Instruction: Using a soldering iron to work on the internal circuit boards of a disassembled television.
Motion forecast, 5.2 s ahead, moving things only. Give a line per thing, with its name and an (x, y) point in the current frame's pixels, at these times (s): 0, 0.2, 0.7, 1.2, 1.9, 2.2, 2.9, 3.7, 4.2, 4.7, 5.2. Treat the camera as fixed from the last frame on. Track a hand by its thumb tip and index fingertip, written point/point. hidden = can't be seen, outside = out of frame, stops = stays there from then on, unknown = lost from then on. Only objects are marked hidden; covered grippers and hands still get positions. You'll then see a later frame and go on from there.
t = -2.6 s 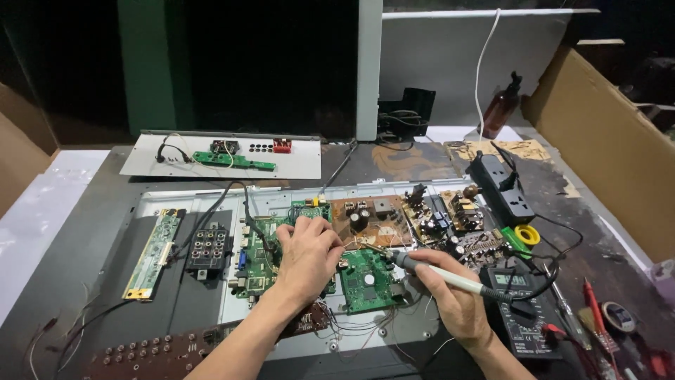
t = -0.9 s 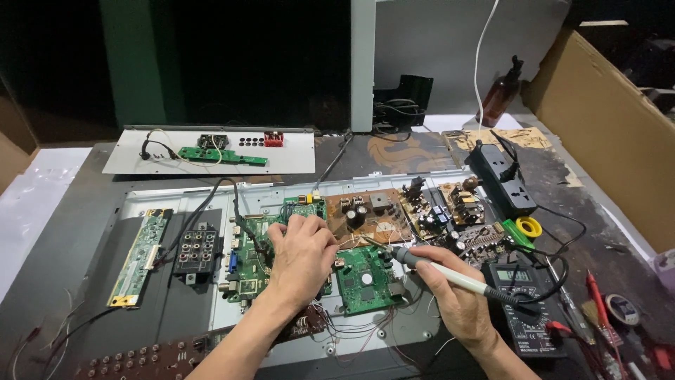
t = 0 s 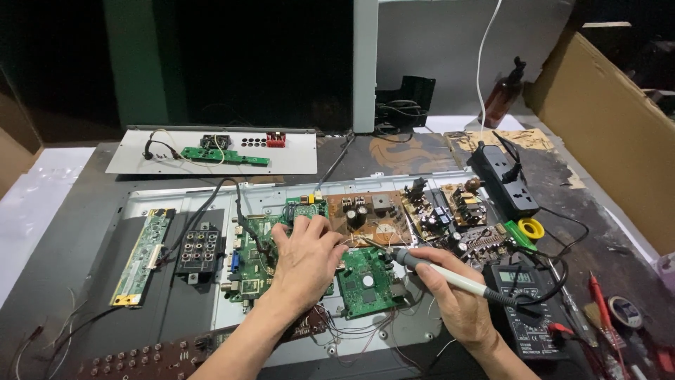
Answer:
soldering iron with grey and white handle: (436, 270) (436, 270) (439, 272) (438, 271) (440, 270) (441, 271) (442, 270) (443, 270) (447, 270) (454, 270) (460, 270)
left hand: (344, 249)/(339, 241) (342, 249)/(340, 244) (343, 249)/(342, 247) (351, 247)/(346, 243) (343, 245)/(341, 249) (347, 247)/(344, 254) (339, 231)/(340, 224) (351, 256)/(345, 245) (358, 257)/(350, 250) (350, 234)/(349, 231) (338, 236)/(348, 207)
right hand: (422, 268)/(410, 254) (425, 267)/(413, 253) (426, 266)/(413, 253) (426, 266)/(414, 253) (427, 265)/(414, 253) (428, 265)/(415, 253) (429, 265)/(416, 253) (431, 266)/(418, 253) (434, 264)/(421, 252) (436, 259)/(424, 249) (445, 259)/(433, 251)

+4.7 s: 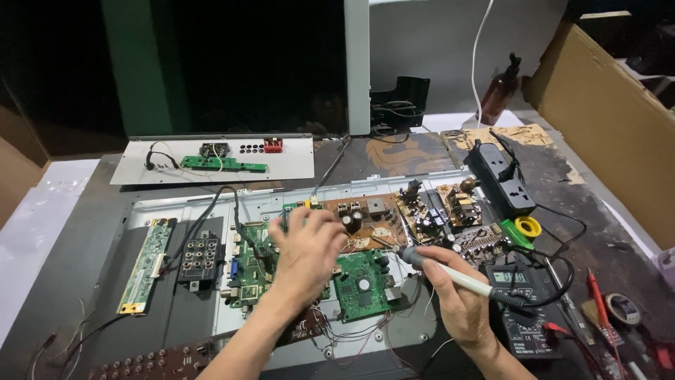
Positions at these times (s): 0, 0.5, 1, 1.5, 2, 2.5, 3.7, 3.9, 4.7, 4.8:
soldering iron with grey and white handle: (446, 272) (452, 272) (458, 277) (458, 277) (453, 281) (458, 280) (454, 276) (455, 275) (436, 279) (434, 278)
left hand: (345, 239)/(345, 235) (333, 240)/(343, 211) (338, 247)/(355, 227) (341, 251)/(357, 228) (340, 245)/(354, 227) (352, 252)/(350, 242) (354, 278)/(344, 275) (363, 283)/(347, 268) (344, 260)/(343, 250) (348, 263)/(349, 251)
right hand: (429, 262)/(417, 252) (437, 261)/(425, 253) (443, 263)/(433, 259) (443, 263)/(432, 262) (438, 268)/(428, 268) (442, 268)/(432, 264) (442, 265)/(430, 263) (444, 263)/(431, 262) (423, 273)/(409, 266) (422, 273)/(408, 265)

